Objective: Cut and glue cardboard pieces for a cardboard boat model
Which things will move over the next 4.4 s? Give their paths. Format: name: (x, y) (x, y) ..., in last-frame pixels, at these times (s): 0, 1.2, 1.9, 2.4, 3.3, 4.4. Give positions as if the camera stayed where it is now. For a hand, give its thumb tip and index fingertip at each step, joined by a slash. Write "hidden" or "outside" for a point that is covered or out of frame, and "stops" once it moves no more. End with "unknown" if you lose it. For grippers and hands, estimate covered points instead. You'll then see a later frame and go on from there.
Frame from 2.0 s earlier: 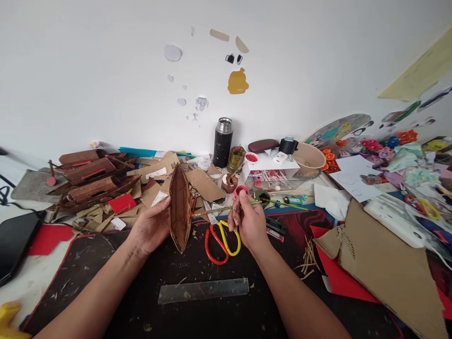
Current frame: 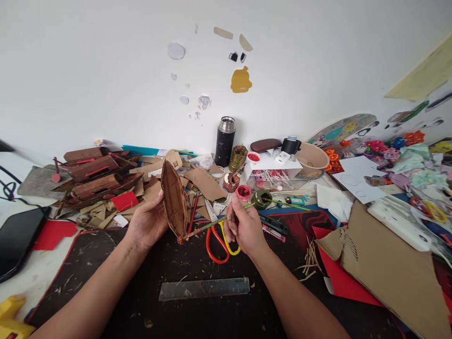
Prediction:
brown cardboard boat hull: (174, 201) (179, 205) (186, 211) (181, 205) (186, 208) (183, 205)
thin green paintbrush: (218, 221) (223, 214) (230, 205) (249, 197) (253, 164) hidden
left hand: (165, 194)/(174, 184) (172, 197)/(182, 191) (180, 203)/(189, 195) (174, 198)/(183, 188) (180, 201)/(187, 192) (178, 192)/(187, 190)
right hand: (234, 195)/(229, 217) (244, 189)/(236, 211) (249, 186)/(243, 206) (264, 180)/(255, 200) (250, 162)/(249, 179) (251, 207)/(241, 216)

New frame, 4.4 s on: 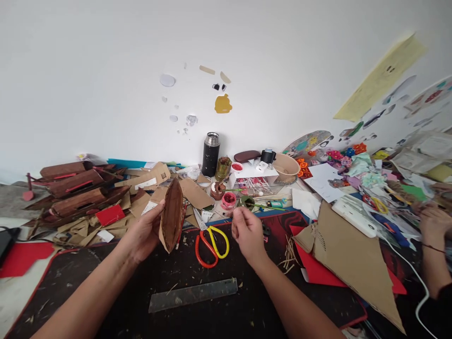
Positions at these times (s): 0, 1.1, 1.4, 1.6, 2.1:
brown cardboard boat hull: (172, 215) (192, 189) stops
left hand: (168, 202)/(176, 200) (192, 182)/(189, 181) (194, 186)/(189, 183) (182, 186)/(177, 182) (176, 240)/(165, 261)
right hand: (235, 209)/(227, 219) (218, 229)/(213, 240) (218, 230)/(213, 240) (219, 230)/(214, 240) (211, 238)/(210, 246)

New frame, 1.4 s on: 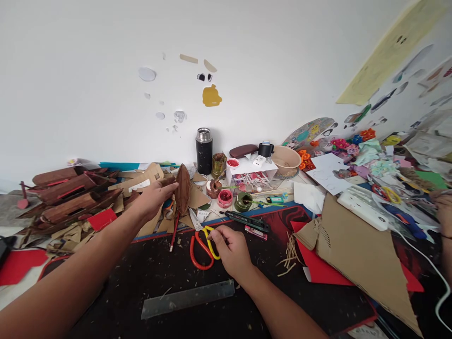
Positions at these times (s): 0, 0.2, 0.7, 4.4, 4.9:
left hand: (185, 185)/(182, 183) (171, 186)/(168, 182) (163, 245)/(155, 266) unknown
right hand: (212, 230)/(207, 241) (213, 230)/(209, 241) (205, 239)/(206, 247) (162, 246)/(166, 256) (161, 254)/(166, 261)

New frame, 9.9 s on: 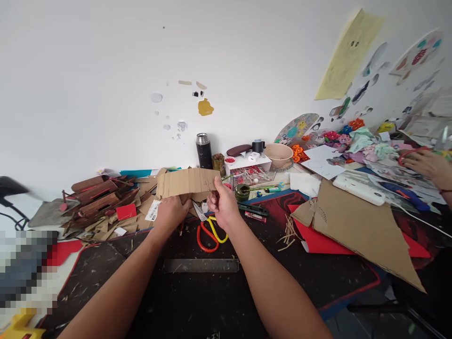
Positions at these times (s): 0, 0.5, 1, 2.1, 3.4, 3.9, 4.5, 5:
rectangular tan cardboard strip: (188, 182) (187, 183) (186, 185) (171, 209) (174, 173) (178, 172) (177, 168) (180, 172)
right hand: (215, 173)/(215, 190) (214, 173)/(215, 191) (212, 174)/(214, 191) (196, 184)/(195, 203) (164, 244)/(174, 241) (164, 248)/(174, 243) (164, 250)/(173, 246) (163, 252)/(171, 247)

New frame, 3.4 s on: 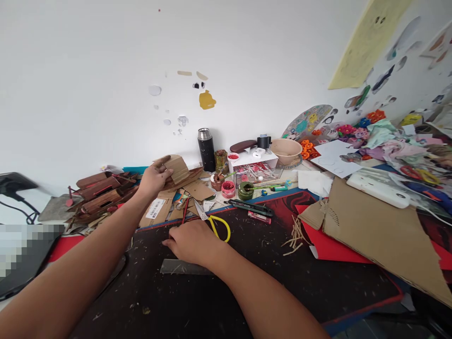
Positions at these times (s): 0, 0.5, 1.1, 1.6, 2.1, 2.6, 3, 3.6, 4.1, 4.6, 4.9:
rectangular tan cardboard strip: (174, 169) (178, 169) (177, 165) (181, 169) (181, 168) (181, 168) (173, 165) (160, 196) (179, 211) stops
left hand: (176, 170)/(172, 157) (178, 166)/(174, 159) (175, 161)/(172, 160) (178, 164)/(175, 162) (179, 163)/(176, 161) (178, 164)/(175, 160) (170, 160)/(164, 155) (146, 194)/(151, 187) (177, 214)/(182, 206) (169, 211)/(175, 219) (168, 212)/(178, 219)
right hand: (163, 244)/(174, 240) (163, 247)/(173, 242) (163, 250)/(172, 245) (161, 252)/(171, 246) (161, 252)/(171, 246) (160, 253)/(170, 246) (159, 253)/(170, 246) (177, 203)/(188, 215) (185, 197)/(195, 210) (182, 201)/(193, 212) (182, 201)/(190, 210)

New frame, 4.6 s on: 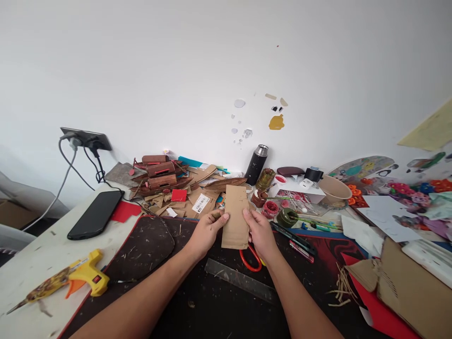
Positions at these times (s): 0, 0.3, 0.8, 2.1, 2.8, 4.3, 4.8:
rectangular tan cardboard strip: (235, 218) (236, 219) (231, 219) (225, 215) (234, 206) (244, 211) (240, 212)
left hand: (233, 215)/(228, 223) (233, 216)/(231, 224) (236, 220)/(237, 216) (228, 209)/(231, 211) (235, 215)/(235, 228) (201, 208)/(202, 206) (190, 198)/(193, 194)
right hand: (243, 209)/(242, 222) (243, 210)/(238, 218) (238, 212)/(237, 225) (233, 214)/(235, 227) (242, 209)/(243, 224) (248, 205)/(239, 211) (243, 209)/(237, 218)

